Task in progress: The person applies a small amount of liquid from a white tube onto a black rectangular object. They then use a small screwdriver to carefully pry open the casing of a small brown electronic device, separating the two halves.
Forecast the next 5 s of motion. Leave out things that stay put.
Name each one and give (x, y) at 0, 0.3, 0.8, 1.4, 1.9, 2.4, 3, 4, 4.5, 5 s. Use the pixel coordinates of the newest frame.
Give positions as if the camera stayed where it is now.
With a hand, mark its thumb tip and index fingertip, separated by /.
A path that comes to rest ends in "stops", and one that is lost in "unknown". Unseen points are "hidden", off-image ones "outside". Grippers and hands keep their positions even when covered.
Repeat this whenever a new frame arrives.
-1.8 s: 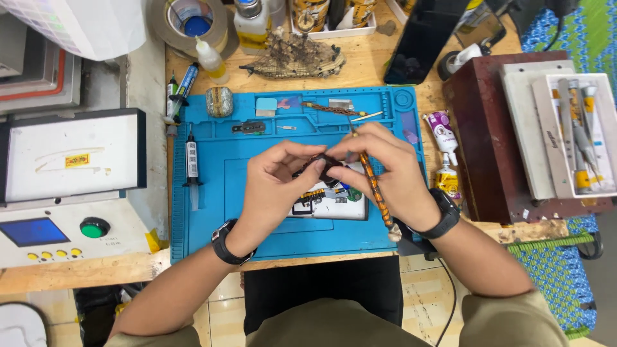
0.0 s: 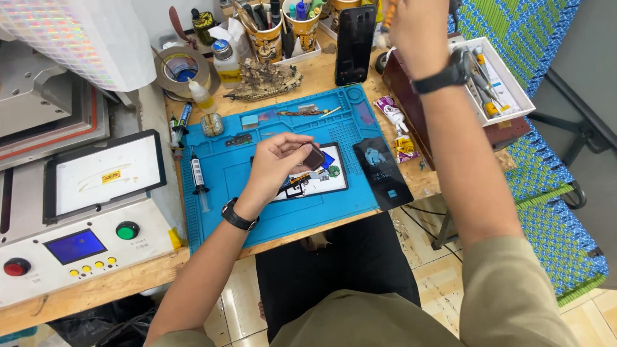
small brown electronic device: (312, 158) (302, 149) (305, 144) (311, 149) (311, 150) (308, 149) (287, 138) (280, 130) stops
orange patterned screwdriver / pry tool: hidden (338, 122) (348, 123) (425, 185) (414, 179) (422, 176) (367, 82) (336, 117) (332, 137) (329, 150)
left hand: (310, 148)/(311, 137) (299, 137)/(299, 127) (302, 135)/(302, 124) (305, 141)/(302, 124) (304, 141)/(306, 128) (298, 139)/(303, 126) (276, 132)/(287, 118) (270, 130)/(284, 107) stops

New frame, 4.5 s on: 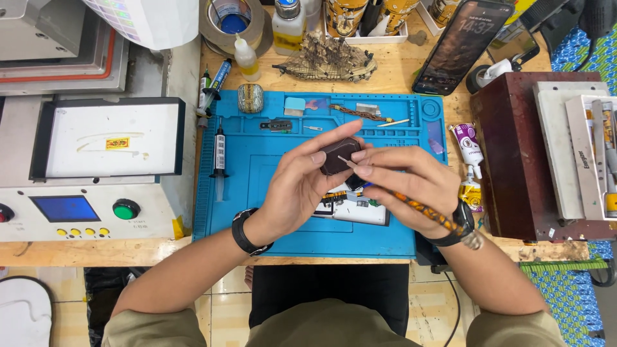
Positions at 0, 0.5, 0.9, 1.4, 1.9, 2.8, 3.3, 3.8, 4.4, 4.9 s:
small brown electronic device: (339, 155) (340, 157) (339, 159) (340, 159) (339, 166) (349, 161) (352, 162) (351, 166) (351, 168) (351, 172)
orange patterned screwdriver / pry tool: (413, 203) (398, 213) (397, 213) (396, 213) (429, 173) (401, 178) (405, 181) (406, 183) stops
left hand: (324, 156)/(356, 123) (323, 161)/(357, 126) (324, 163)/(357, 126) (325, 164)/(357, 127) (329, 155)/(357, 125) (360, 183)/(346, 112) (354, 173)/(366, 132) (351, 171)/(370, 141) (354, 174)/(370, 144) (353, 177)/(371, 148)
right hand: (360, 183)/(358, 170) (351, 189)/(346, 175) (350, 187)/(344, 173) (348, 187)/(344, 173) (394, 157)/(381, 133) (361, 168)/(358, 147) (367, 164)/(365, 151) (366, 164)/(367, 155) stops

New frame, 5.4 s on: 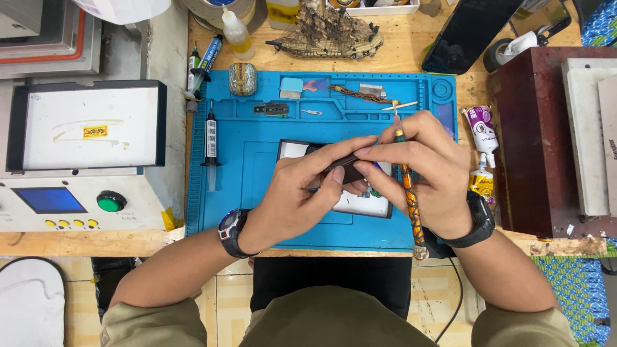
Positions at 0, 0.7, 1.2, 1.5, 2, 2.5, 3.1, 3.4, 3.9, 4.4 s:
small brown electronic device: (345, 168) (345, 167) (346, 167) (345, 167) (347, 167) (347, 165) (352, 154) (358, 162) (358, 183) (354, 181)
orange patterned screwdriver / pry tool: (408, 185) (408, 184) (409, 184) (408, 184) (407, 185) (407, 184) (569, 157) (593, 166) (439, 285) (430, 271)
left hand: (345, 170)/(366, 141) (343, 168)/(365, 137) (343, 170)/(365, 137) (339, 166)/(364, 137) (341, 167)/(364, 139) (343, 165)/(365, 137) (345, 148)/(366, 130) (350, 158)/(371, 139) (346, 179)/(372, 161) (347, 177)/(372, 157)
right hand: (358, 162)/(365, 151) (357, 159)/(364, 147) (357, 159)/(363, 148) (358, 160)/(362, 148) (358, 160)/(362, 150) (359, 156)/(362, 148) (556, 82)/(496, 93) outside/(515, 86) (410, 251)/(446, 267) (414, 239)/(442, 251)

